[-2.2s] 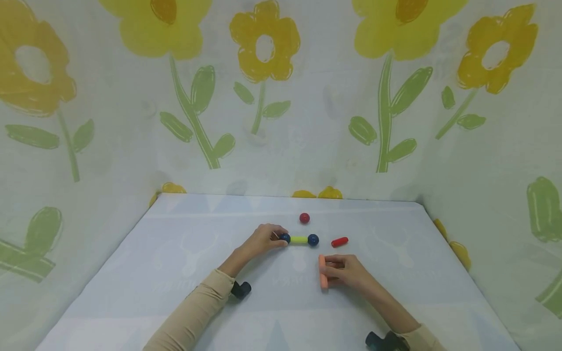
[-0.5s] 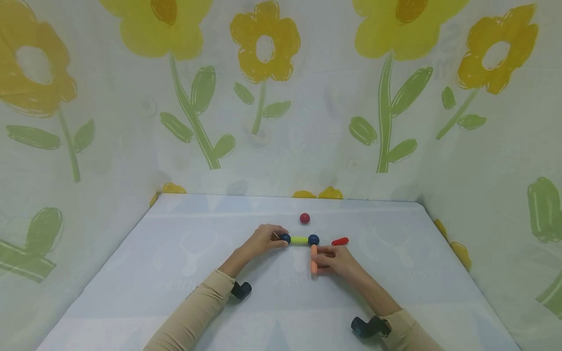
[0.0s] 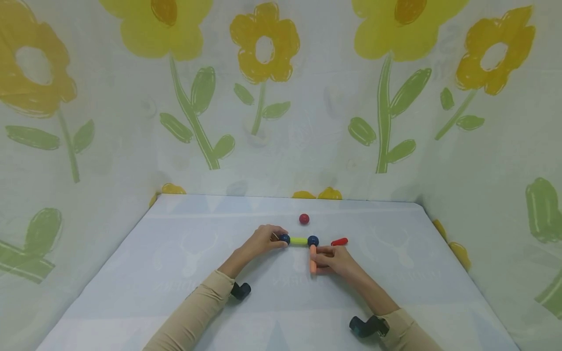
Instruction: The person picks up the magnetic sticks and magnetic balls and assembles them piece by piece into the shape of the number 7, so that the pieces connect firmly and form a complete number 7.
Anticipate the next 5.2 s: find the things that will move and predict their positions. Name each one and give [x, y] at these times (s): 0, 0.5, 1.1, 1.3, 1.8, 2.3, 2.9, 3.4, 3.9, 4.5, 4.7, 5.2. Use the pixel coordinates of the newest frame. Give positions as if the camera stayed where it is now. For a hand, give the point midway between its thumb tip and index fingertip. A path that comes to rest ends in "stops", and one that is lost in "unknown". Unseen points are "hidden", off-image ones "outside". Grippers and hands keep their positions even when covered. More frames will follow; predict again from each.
left hand: [286, 241] [286, 242] [286, 242] [286, 241] [287, 238] [298, 252] [307, 257] [314, 257] stops

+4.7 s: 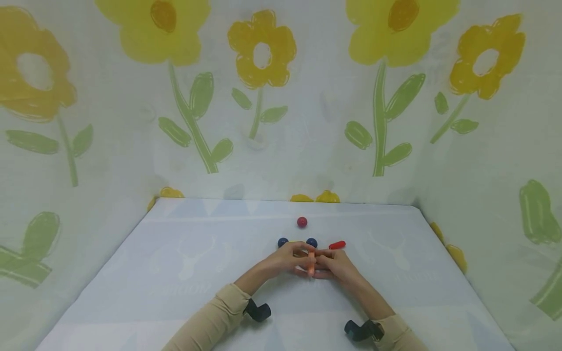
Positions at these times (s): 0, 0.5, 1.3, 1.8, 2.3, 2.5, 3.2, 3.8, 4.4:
right hand: [313, 256] [311, 257] [326, 243] [329, 243] [331, 247] [332, 247] stops

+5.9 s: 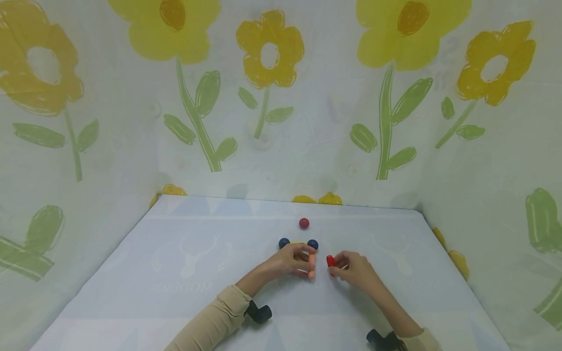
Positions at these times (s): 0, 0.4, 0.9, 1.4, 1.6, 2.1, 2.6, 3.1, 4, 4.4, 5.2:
short red magnetic stick: [332, 265] [328, 272] [323, 278] [318, 288] [316, 290] [313, 290] stops
right hand: [330, 269] [326, 275] [320, 280] [315, 287] [314, 289] [310, 289] [310, 288] [309, 288] [314, 288] [323, 262] [318, 237]

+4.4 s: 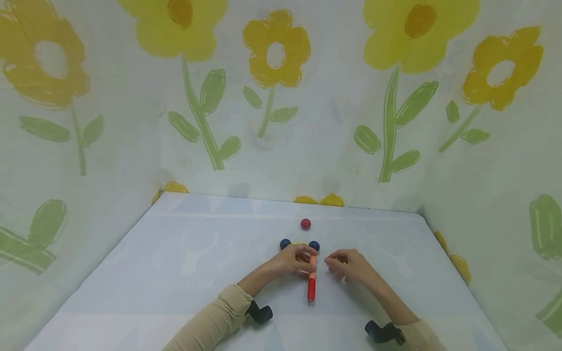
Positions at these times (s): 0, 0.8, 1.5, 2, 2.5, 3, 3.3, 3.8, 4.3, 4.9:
red magnetic ball: [306, 223] [306, 223] [306, 223] [305, 223] [306, 224] [308, 224] [309, 224] [314, 226] [319, 229] [323, 238]
right hand: [325, 263] [319, 238] [310, 231] [306, 226] [304, 226] [306, 226] [307, 227] [312, 230] [318, 233] [321, 242]

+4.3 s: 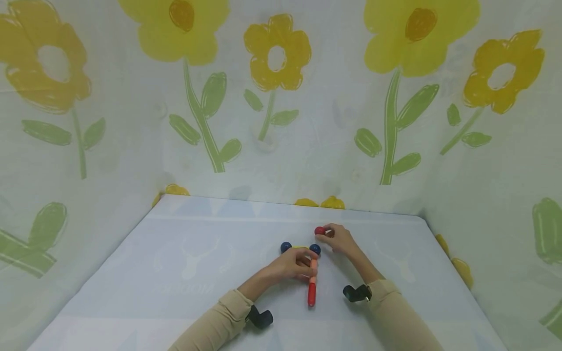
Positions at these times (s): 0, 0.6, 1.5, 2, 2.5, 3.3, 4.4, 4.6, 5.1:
red magnetic ball: [320, 232] [324, 241] [325, 266] [325, 276] [323, 289] [321, 307] [315, 313] stops
right hand: [318, 235] [322, 244] [323, 271] [322, 282] [319, 295] [319, 315] [312, 320] stops

